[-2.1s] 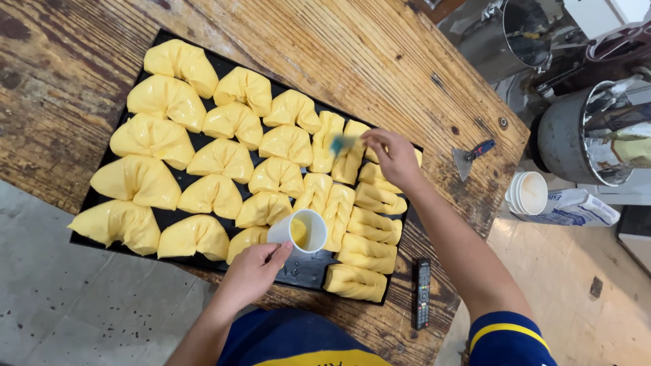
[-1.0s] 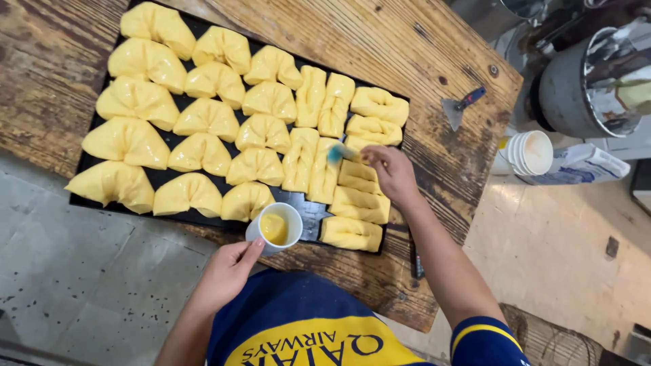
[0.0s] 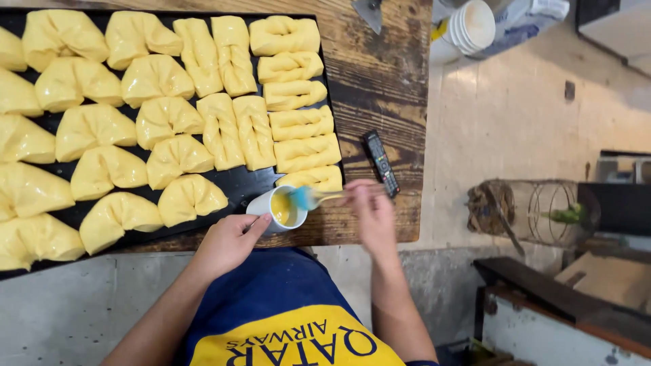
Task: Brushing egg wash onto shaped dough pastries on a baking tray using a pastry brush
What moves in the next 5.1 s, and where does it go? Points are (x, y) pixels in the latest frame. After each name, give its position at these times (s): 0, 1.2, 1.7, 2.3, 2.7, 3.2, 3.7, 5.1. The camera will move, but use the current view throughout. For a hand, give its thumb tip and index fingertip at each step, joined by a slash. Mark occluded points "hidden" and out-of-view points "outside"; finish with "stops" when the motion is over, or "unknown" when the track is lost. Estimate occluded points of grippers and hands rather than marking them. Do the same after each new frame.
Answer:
white mug of egg wash: (280, 209) (232, 210) (233, 211) (226, 207) (252, 205) (240, 195) (230, 200) (233, 183)
pastry brush with blue bristles: (320, 196) (301, 186) (321, 175) (307, 178) (270, 206) (317, 149) (301, 148) (311, 134)
left hand: (267, 214)/(256, 245) (211, 223)/(198, 250) (207, 224)/(209, 246) (200, 219)/(196, 246) (240, 208)/(231, 234) (221, 209)/(220, 230) (209, 212)/(202, 239) (224, 188)/(222, 212)
right hand: (358, 188)/(346, 188) (316, 207)/(306, 199) (335, 184)/(332, 177) (332, 186)/(325, 183) (286, 211)/(279, 205) (344, 150)/(337, 147) (321, 168)/(310, 159) (345, 138)/(333, 136)

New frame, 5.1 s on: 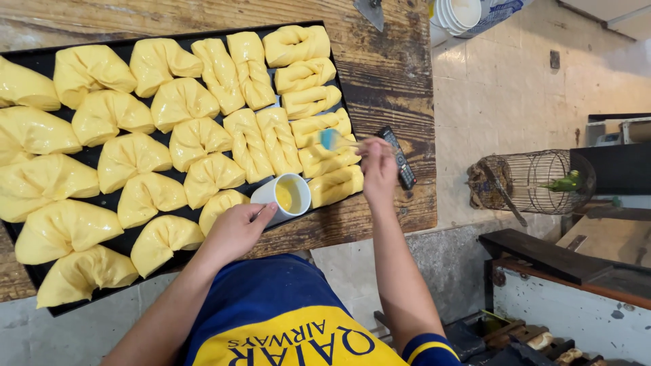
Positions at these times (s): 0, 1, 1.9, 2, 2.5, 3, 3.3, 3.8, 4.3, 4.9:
white mug of egg wash: (283, 198) (272, 203) (283, 171) (282, 170) (275, 183) (272, 180) (269, 169) (285, 144) (278, 138) (272, 149)
pastry brush with blue bristles: (343, 142) (320, 131) (330, 143) (337, 118) (324, 98) (297, 105) (329, 98) (303, 142) (309, 77) (311, 82)
left hand: (278, 204)/(275, 226) (260, 211)/(245, 242) (270, 180)/(267, 204) (271, 177)/(269, 202) (261, 193)/(266, 213) (258, 191)/(261, 211) (255, 178)/(261, 197) (274, 151)/(257, 179) (269, 150)/(254, 178) (258, 160)/(247, 187)
right hand: (377, 143)/(364, 142) (329, 142)/(324, 145) (382, 134)/(363, 136) (373, 114)/(359, 115) (342, 104)/(333, 96) (315, 112)/(309, 107) (349, 103)/(343, 101) (322, 138)/(313, 142) (344, 70)/(332, 71) (325, 93)/(316, 85)

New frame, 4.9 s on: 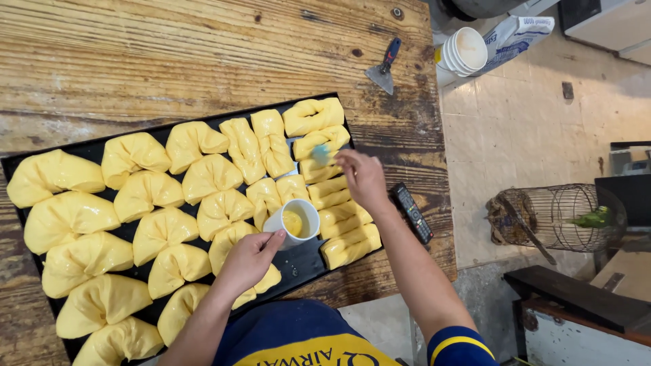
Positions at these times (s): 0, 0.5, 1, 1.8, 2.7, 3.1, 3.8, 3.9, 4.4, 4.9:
white mug of egg wash: (294, 223) (290, 216) (295, 202) (287, 218) (275, 216) (277, 203) (284, 189) (281, 191) (267, 212) (271, 211)
pastry brush with blue bristles: (330, 155) (337, 139) (319, 200) (319, 120) (328, 100) (324, 143) (323, 122) (320, 118) (343, 114) (350, 140)
left hand: (281, 235)/(271, 261) (279, 229)/(267, 255) (286, 214)/(274, 240) (276, 228)/(258, 255) (265, 225)/(251, 253) (267, 214)/(251, 242) (277, 201)/(270, 229) (271, 203)/(267, 232) (257, 223)/(241, 252) (260, 223)/(243, 250)
right hand: (342, 164)/(334, 158) (350, 144)/(347, 137) (345, 202)/(337, 203) (338, 115)/(333, 115) (330, 97)/(327, 95) (361, 132)/(347, 141) (351, 112)/(341, 116) (345, 103)/(339, 110) (357, 118)/(350, 115) (357, 129)/(352, 132)

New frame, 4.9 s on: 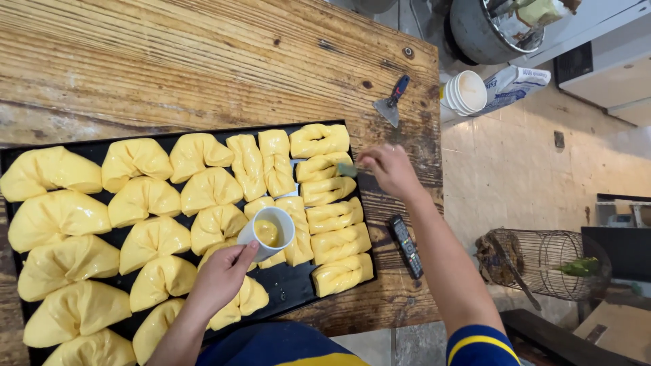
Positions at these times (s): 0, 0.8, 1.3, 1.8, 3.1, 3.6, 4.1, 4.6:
white mug of egg wash: (269, 232) (292, 219) (280, 225) (278, 232) (255, 253) (270, 260) (276, 277) (279, 285)
pastry brush with blue bristles: (354, 169) (351, 168) (355, 147) (349, 142) (355, 171) (327, 214) (365, 229) (340, 263)
left hand: (256, 243)/(235, 270) (280, 231)/(267, 257) (269, 237)/(247, 263) (266, 243)/(242, 268) (240, 267)/(222, 294) (255, 272)/(240, 300) (261, 291)/(256, 317) (262, 298)/(248, 330)
right hand: (362, 159)/(357, 161) (397, 155)/(382, 158) (375, 132)/(367, 136) (371, 145)/(355, 140) (366, 182)/(361, 172) (342, 229)/(331, 221) (379, 250)/(371, 235) (363, 282)/(355, 273)

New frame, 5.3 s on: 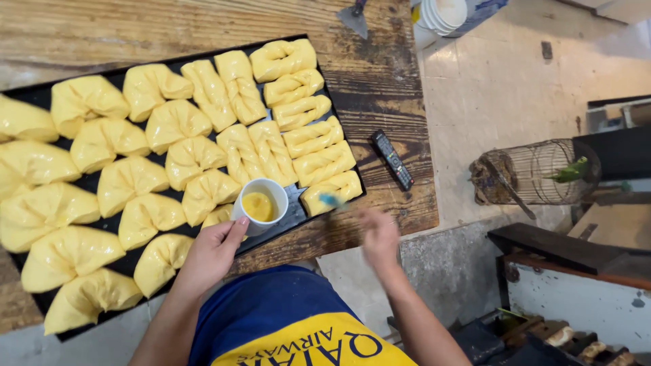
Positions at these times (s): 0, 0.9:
white mug of egg wash: (260, 205) (285, 261)
pastry brush with blue bristles: (341, 205) (303, 242)
left hand: (242, 222)/(239, 250) (274, 275)/(275, 299)
right hand: (371, 228)/(358, 214) (358, 234)/(357, 213)

